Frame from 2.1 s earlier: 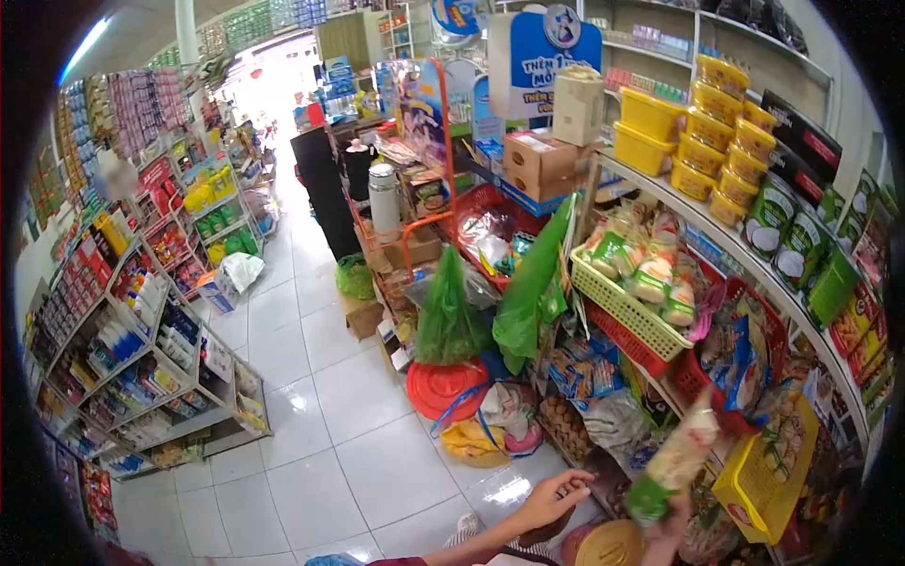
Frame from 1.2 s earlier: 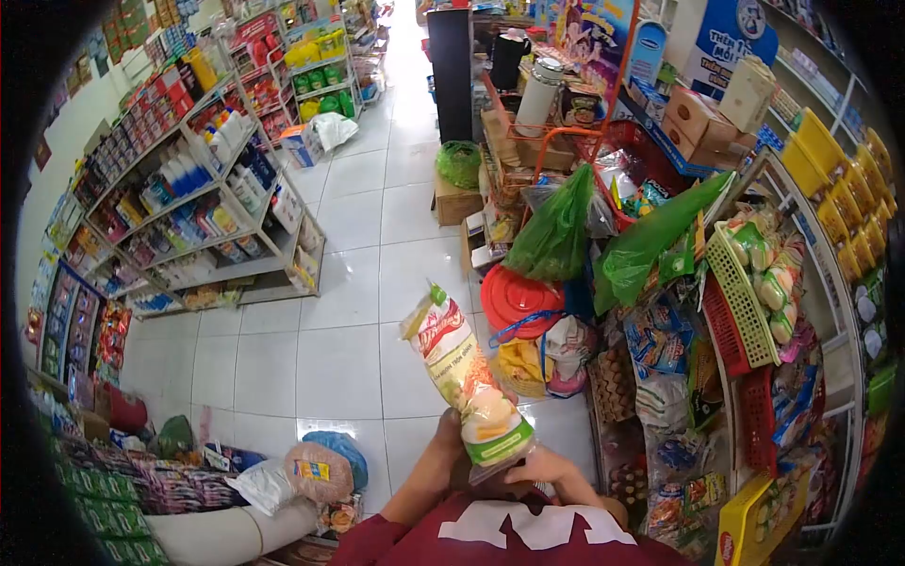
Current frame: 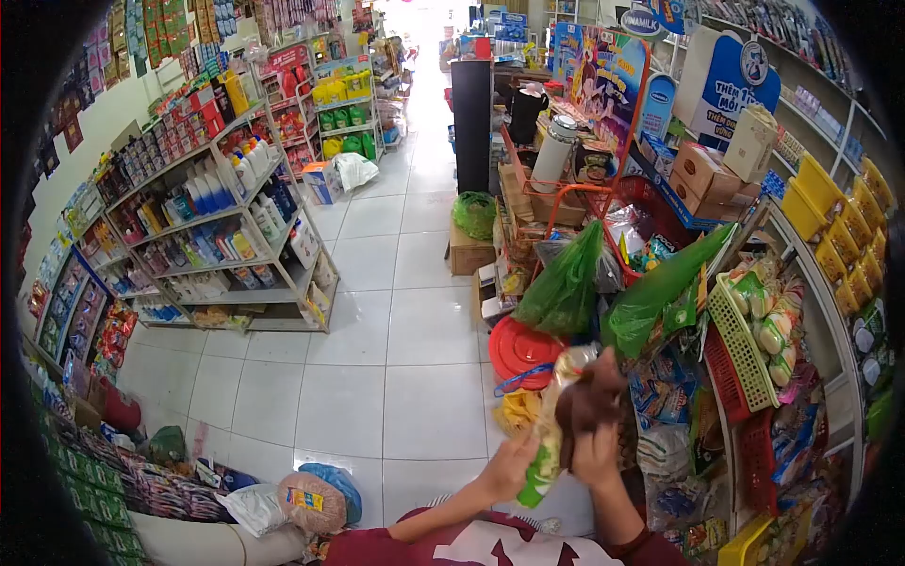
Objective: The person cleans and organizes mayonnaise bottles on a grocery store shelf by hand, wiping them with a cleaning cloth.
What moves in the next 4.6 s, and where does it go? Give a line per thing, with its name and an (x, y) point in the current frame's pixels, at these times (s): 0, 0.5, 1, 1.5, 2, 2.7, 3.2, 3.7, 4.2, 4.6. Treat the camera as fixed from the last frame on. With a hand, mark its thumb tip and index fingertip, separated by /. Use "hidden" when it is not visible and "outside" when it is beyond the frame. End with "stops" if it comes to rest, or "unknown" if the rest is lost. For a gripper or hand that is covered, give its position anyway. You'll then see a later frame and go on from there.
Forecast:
brown cleaning cloth: (587, 403) (566, 419) (520, 458) (502, 482) (530, 504) (637, 477) (742, 506) (695, 553) (782, 562) (768, 536)
mayonnaise bottle in green and cream wrapper: (553, 429) (547, 400) (547, 399) (480, 399) (530, 412) (605, 416) (629, 528) (789, 379) (790, 411) (797, 403)
left hand: (529, 435)/(541, 423) (538, 439)/(539, 421) (532, 443)/(545, 433) (474, 409)/(508, 405) (513, 419)/(516, 399) (635, 445)/(646, 445) (694, 515)/(689, 516) (820, 423)/(833, 403) (813, 466)/(818, 458) outside
right hand: (571, 426)/(572, 395) (551, 456)/(562, 417) (526, 482)/(527, 456) (524, 496)/(519, 476) (519, 474)/(541, 441) (611, 509)/(623, 497) (727, 522)/(734, 513) (693, 562)/(691, 551) (807, 531)/(814, 527) (781, 522)/(783, 527)

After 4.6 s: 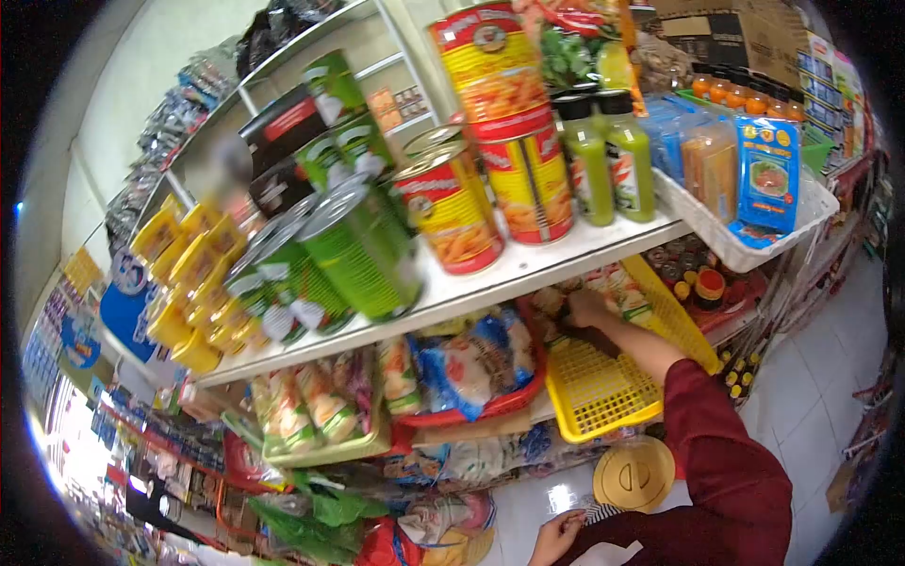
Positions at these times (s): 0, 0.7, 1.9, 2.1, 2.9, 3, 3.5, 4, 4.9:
brown cleaning cloth: (587, 334) (555, 546) outside outside outside outside outside outside (509, 549)
mayonnaise bottle in green and cream wrapper: (554, 300) (491, 526) outside outside outside outside outside outside (453, 538)
left hand: (575, 518)/(577, 513) outside/(455, 545) outside outside outside outside outside outside (448, 558)/(443, 541)
right hand: (570, 320)/(579, 310) (534, 540)/(530, 523) outside outside outside outside outside outside (482, 538)/(465, 539)

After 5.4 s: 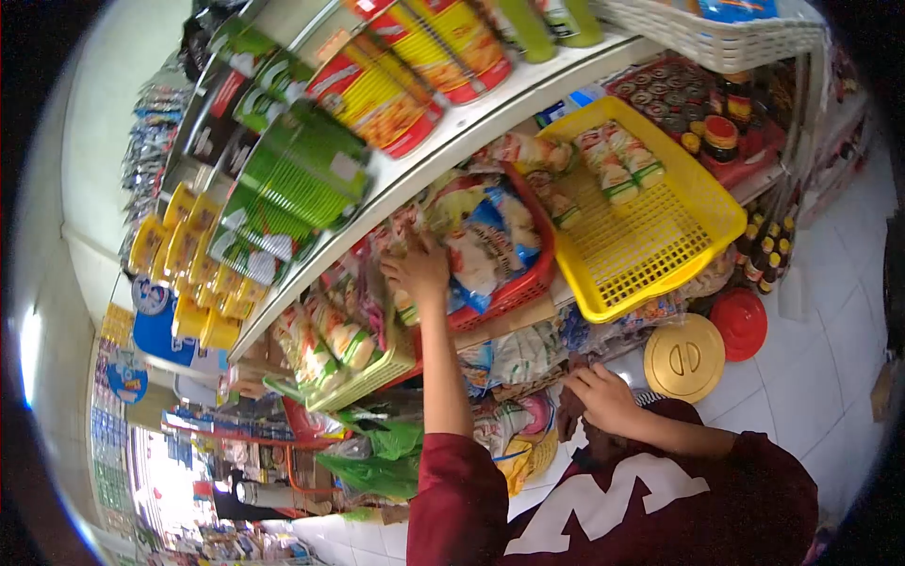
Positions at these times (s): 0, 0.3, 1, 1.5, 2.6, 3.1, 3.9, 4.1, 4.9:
brown cleaning cloth: (573, 406) (609, 396) (649, 400) (602, 409) (430, 558) (468, 543) (493, 557) (517, 520) (509, 548)
mayonnaise bottle in green and cream wrapper: (554, 200) (554, 200) (554, 184) (443, 417) (480, 556) (501, 557) outside (551, 549) (489, 490)
left hand: (425, 236)/(396, 224) (462, 227)/(438, 221) (588, 200)/(576, 189) (433, 452)/(467, 419) (478, 563)/(500, 564) outside outside outside (531, 519)/(516, 505)
right hand: (587, 408)/(568, 384) (624, 399)/(627, 371) (658, 417)/(651, 400) (610, 397)/(599, 395) outside/(427, 547) (463, 556)/(459, 532) (491, 541)/(487, 540) (528, 509)/(515, 505) (504, 546)/(491, 534)

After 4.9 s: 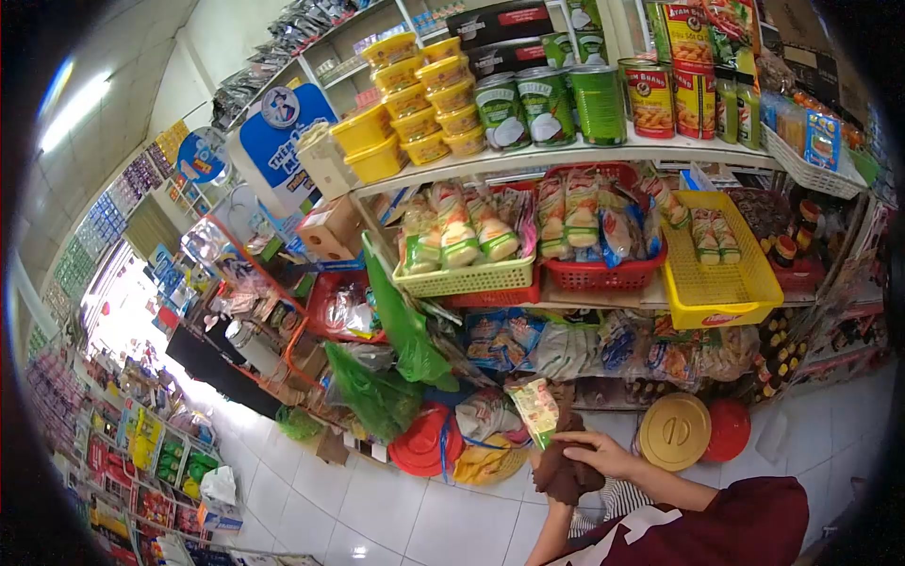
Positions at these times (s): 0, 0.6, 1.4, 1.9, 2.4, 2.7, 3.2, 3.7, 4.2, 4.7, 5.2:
brown cleaning cloth: (567, 460) (639, 406) (628, 415) (584, 419) (593, 506) (594, 549) outside outside (583, 564) (564, 455) outside
mayonnaise bottle in green and cream wrapper: (539, 419) (608, 284) (638, 224) stops
mayonnaise bottle in green and cream wrapper: (665, 201) (665, 201) (665, 201) hidden hidden hidden (738, 279) outside (516, 557) outside (494, 555)
left hand: (573, 453)/(562, 438) (624, 307)/(601, 290) (647, 427)/(642, 395) (594, 403)/(589, 408) outside (557, 559)/(557, 563) outside outside (543, 560)/(522, 551) outside outside
right hand: (567, 454)/(555, 442) (637, 383)/(631, 386) (635, 401)/(613, 413) (665, 280)/(658, 267) (685, 209)/(686, 207) (686, 211)/(687, 206) (753, 317)/(743, 300) outside/(595, 564) (581, 534)/(561, 539) (581, 446)/(576, 446) outside

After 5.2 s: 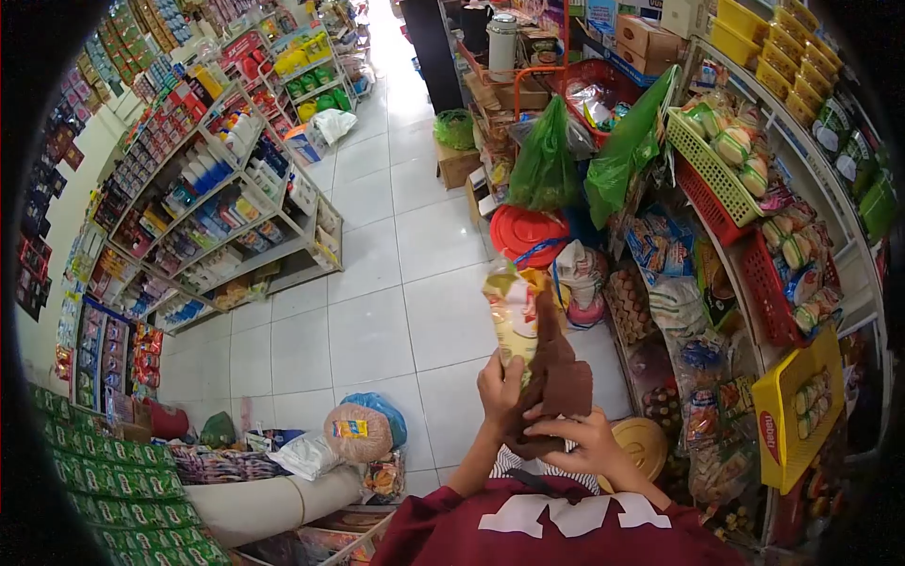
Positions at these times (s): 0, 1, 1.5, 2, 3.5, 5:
brown cleaning cloth: (554, 389) (524, 400) (600, 315) (579, 362) (527, 386) (662, 425)
mayonnaise bottle in green and cream wrapper: (516, 325) (462, 360) (572, 386) (550, 422) (519, 429) (649, 364)
left hand: (517, 357)/(521, 354) (460, 387)/(488, 372) (523, 383)/(580, 390) (558, 417)/(550, 407) (517, 451)/(535, 435) (639, 390)/(646, 366)
right hand: (547, 449)/(540, 431) (519, 450)/(520, 396) (608, 350)/(588, 277) (577, 367)/(579, 355) (509, 375)/(530, 367) (621, 447)/(684, 408)

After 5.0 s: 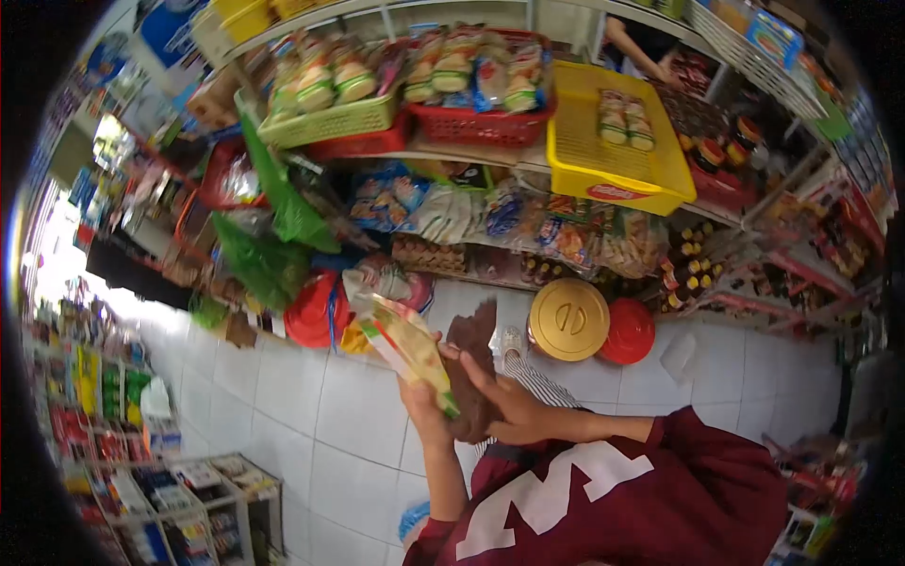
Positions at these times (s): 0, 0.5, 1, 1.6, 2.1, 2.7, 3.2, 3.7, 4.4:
brown cleaning cloth: (474, 371) (515, 250) (584, 277) (558, 251) (560, 257) (546, 263) (532, 259) (534, 251) (547, 248)
mayonnaise bottle in green and cream wrapper: (407, 347) (450, 238) (559, 239) (515, 140) (432, 40) (442, 44) stops
left hand: (419, 378)/(414, 344) (446, 269)/(476, 240) (565, 250)/(563, 221) (542, 183)/(497, 146) (437, 58)/(416, 41) (551, 279)/(554, 255) (539, 260)/(531, 263) (541, 253)/(533, 257) (554, 251)/(544, 253)
right hand: (475, 419)/(465, 344) (516, 304)/(503, 246) (570, 256)/(556, 248) (555, 246)/(547, 246) (558, 247)/(553, 257) (543, 282)/(545, 283) (603, 163)/(598, 146) (616, 182)/(609, 174) (613, 183)/(612, 181)

